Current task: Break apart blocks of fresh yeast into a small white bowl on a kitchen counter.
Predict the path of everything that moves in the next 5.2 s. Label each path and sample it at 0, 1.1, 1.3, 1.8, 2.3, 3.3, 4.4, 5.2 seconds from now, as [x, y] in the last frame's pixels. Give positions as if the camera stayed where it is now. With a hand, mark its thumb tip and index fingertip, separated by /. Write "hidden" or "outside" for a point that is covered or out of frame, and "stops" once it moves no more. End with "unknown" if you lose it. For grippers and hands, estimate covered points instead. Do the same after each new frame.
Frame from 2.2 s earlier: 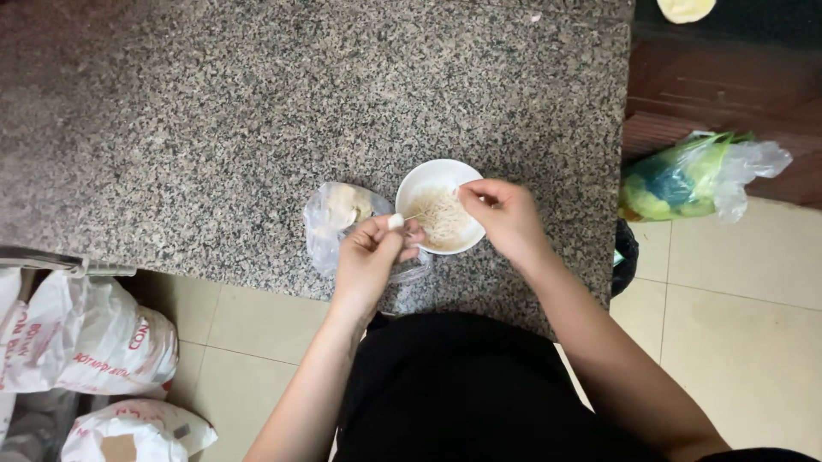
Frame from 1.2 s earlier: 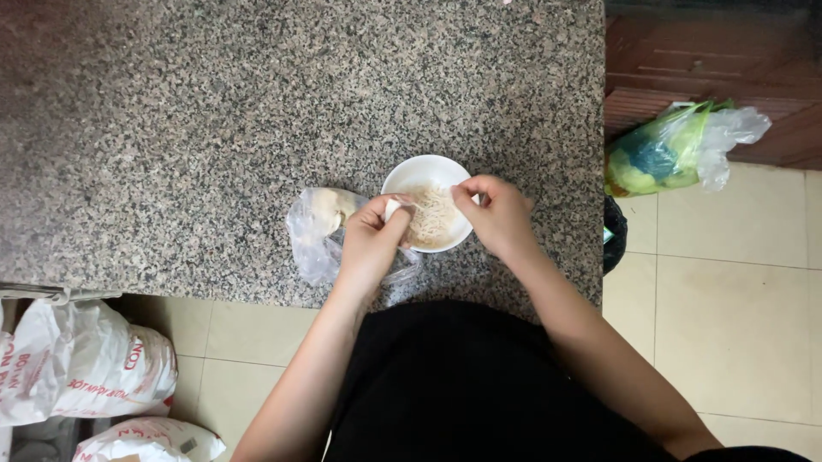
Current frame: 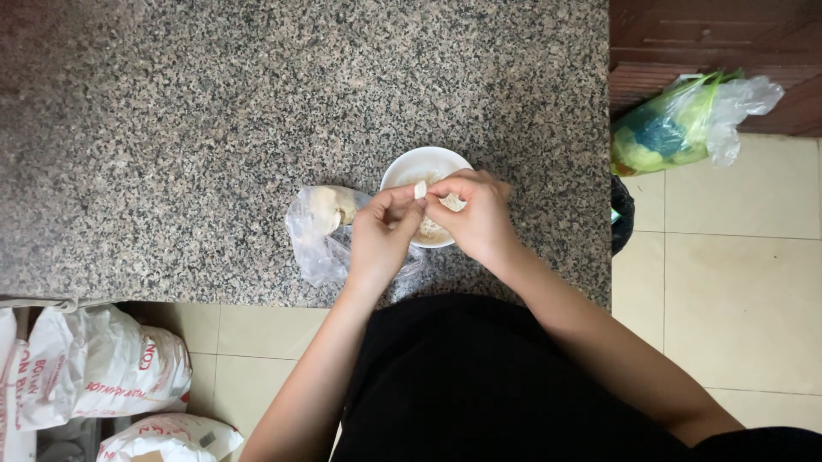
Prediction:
small white piece of yeast: [420, 191] [413, 195] [408, 206] [401, 210] [399, 213] [404, 209] [409, 204] [392, 204]
left hand: [421, 208]/[419, 194] [410, 203]/[420, 198] [400, 198]/[412, 192] [426, 212]/[428, 208] [426, 215]/[424, 215] [432, 214]/[428, 214] [434, 206]/[433, 205] [420, 214]/[419, 206]
right hand: [424, 202]/[426, 198] [440, 198]/[442, 190] [445, 191]/[442, 188] [436, 207]/[433, 201] [435, 208]/[432, 204] [438, 212]/[437, 200] [444, 206]/[442, 198] [452, 197]/[456, 185]

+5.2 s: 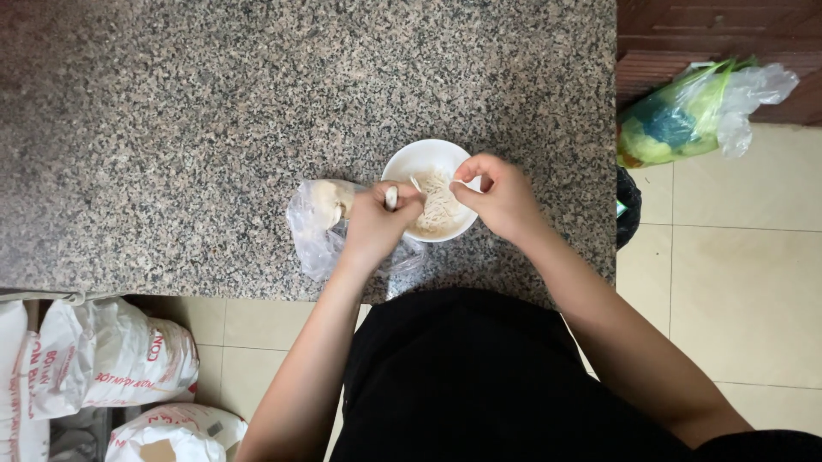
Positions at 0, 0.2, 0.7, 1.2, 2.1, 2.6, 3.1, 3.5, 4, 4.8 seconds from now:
small white piece of yeast: [390, 198] [393, 201] [398, 190] [370, 201] [388, 209] [384, 206] [399, 206] [390, 205] [408, 197] [423, 193]
left hand: [419, 209]/[419, 200] [411, 207]/[421, 197] [399, 202]/[406, 190] [372, 207]/[377, 188] [413, 211]/[414, 210] [408, 204]/[413, 203] [427, 207]/[426, 203] [422, 199]/[416, 195] [404, 209]/[411, 187] [421, 215]/[420, 195]
right hand: [452, 190]/[456, 178] [447, 191]/[447, 186] [431, 206]/[430, 195] [404, 213]/[412, 213] [418, 206]/[416, 198] [432, 190]/[438, 183] [428, 201]/[431, 194] [447, 184]/[449, 186] [433, 198]/[434, 191] [439, 192]/[438, 187]

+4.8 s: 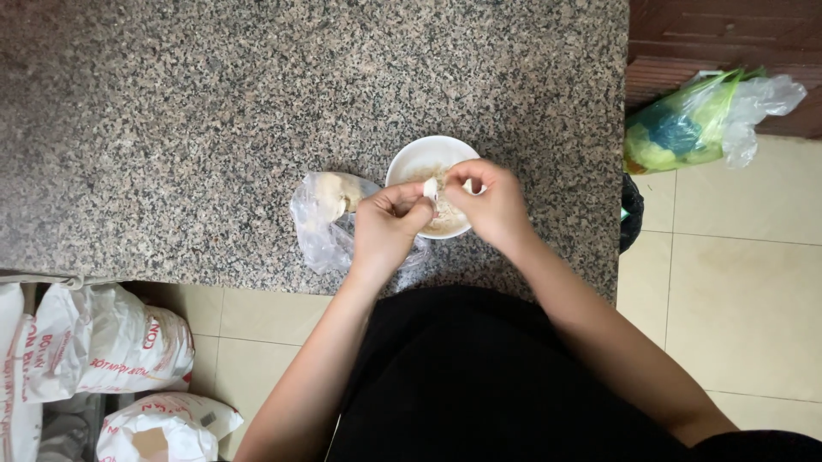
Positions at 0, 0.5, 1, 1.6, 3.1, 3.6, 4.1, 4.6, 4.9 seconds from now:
small white piece of yeast: [430, 189] [427, 186] [424, 186] [427, 188] [429, 200] [404, 195] stops
right hand: [445, 188]/[445, 183] [434, 198]/[435, 192] [453, 189]/[459, 181] [437, 200]/[441, 194] [451, 187]/[453, 184] [445, 201]/[443, 194] [435, 205]/[434, 193] [455, 184]/[459, 180] [462, 190]/[456, 175]

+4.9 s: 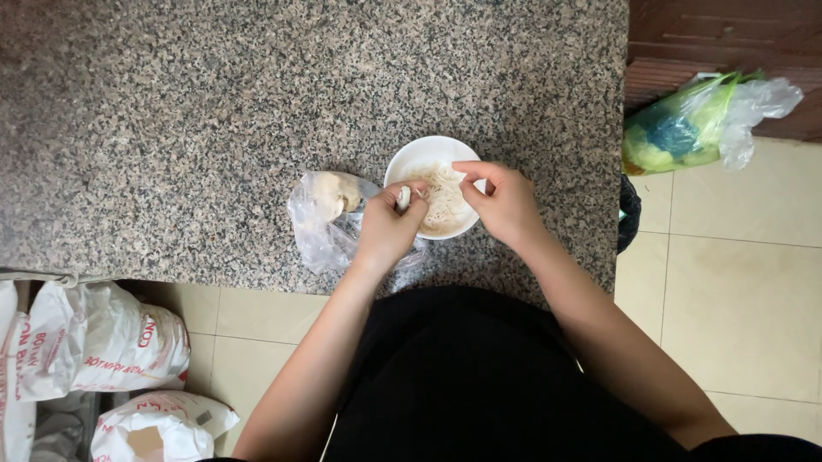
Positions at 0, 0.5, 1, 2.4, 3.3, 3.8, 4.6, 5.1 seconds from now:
small white piece of yeast: [403, 198] [417, 193] [427, 194] [408, 204] [412, 198] [427, 192] [429, 190] [435, 190]
right hand: [462, 190]/[456, 175] [440, 200]/[440, 190] [436, 201]/[438, 196] [439, 200]/[438, 197] [438, 202]/[437, 192] [436, 205]/[436, 198] [457, 187]/[457, 182] [440, 198]/[438, 193]

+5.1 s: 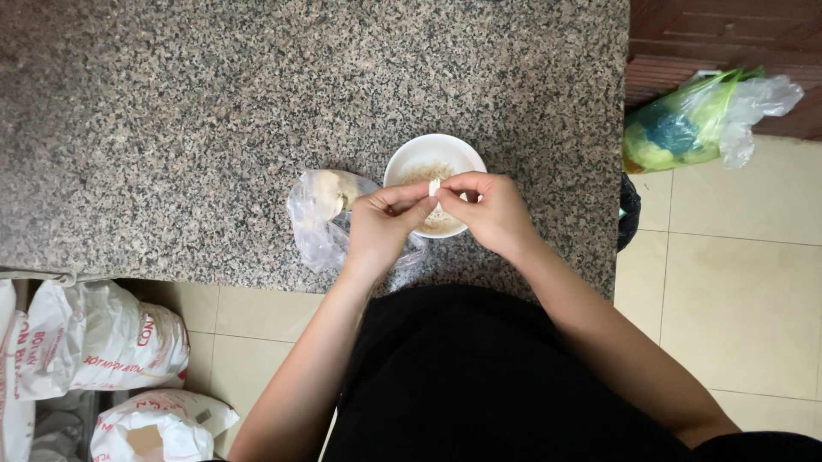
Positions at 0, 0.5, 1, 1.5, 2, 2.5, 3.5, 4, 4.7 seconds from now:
left hand: [437, 205]/[429, 186] [428, 207]/[424, 186] [434, 204]/[427, 190] [431, 202]/[427, 185] [431, 208]/[429, 188] [435, 204]/[424, 181] [435, 209]/[422, 179] [428, 201]/[414, 178] [428, 201]/[412, 173]
right hand: [439, 196]/[437, 192] [455, 186]/[457, 183] [437, 200]/[437, 192] [445, 193]/[441, 187] [456, 182]/[456, 178] [440, 200]/[442, 195] [442, 202]/[441, 194] [442, 198]/[438, 193] [442, 193]/[441, 187]

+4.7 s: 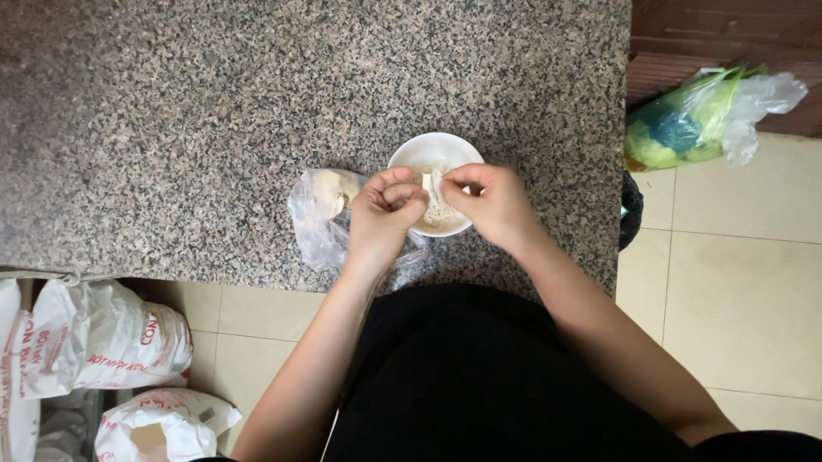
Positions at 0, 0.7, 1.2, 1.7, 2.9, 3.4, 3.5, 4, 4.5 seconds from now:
right hand: [442, 192]/[441, 186] [453, 187]/[453, 182] [440, 198]/[439, 191] [453, 191]/[453, 184] [442, 196]/[442, 191] [444, 199]/[443, 192] [449, 192]/[449, 187] [446, 207]/[449, 198] [467, 185]/[468, 180]

